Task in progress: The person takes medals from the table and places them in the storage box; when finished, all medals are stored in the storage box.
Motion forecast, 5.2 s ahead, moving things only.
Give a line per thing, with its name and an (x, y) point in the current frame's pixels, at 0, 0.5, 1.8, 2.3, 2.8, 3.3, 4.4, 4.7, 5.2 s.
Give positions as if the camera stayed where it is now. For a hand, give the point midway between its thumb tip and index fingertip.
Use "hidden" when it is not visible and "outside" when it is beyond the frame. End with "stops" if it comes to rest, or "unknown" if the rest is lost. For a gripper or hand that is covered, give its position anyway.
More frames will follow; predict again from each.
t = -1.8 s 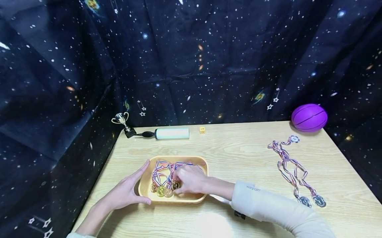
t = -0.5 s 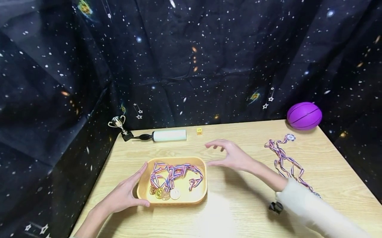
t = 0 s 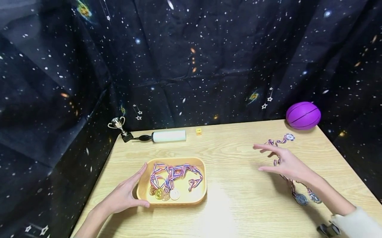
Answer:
silver medal with striped ribbon: (301, 199) (301, 199) (301, 199) (301, 184) (282, 147) (257, 119) (189, 128) (184, 140) (177, 159)
right hand: (252, 156) (286, 175) (294, 198) (292, 181) (278, 149) (255, 124) (187, 131) (182, 141) (175, 160)

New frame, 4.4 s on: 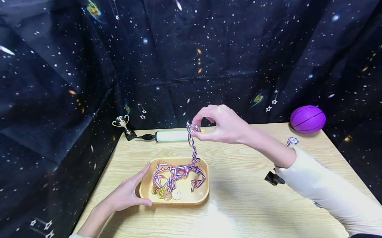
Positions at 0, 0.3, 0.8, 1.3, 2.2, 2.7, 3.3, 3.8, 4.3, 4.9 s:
silver medal with striped ribbon: (195, 128) (189, 140) (181, 159) (181, 179) (185, 195) stops
right hand: (192, 131) (187, 141) (179, 160) (179, 179) (181, 176) (203, 149) (251, 147) (290, 165) (307, 186) (312, 198)

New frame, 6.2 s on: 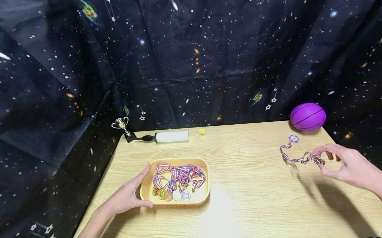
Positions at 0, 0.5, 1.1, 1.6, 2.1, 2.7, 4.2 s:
silver medal with striped ribbon: (318, 160) (298, 134) (263, 116) (228, 115) (199, 124) (193, 147) (194, 196)
right hand: (311, 161) (293, 137) (259, 118) (225, 116) (197, 125) (191, 148) (188, 185)

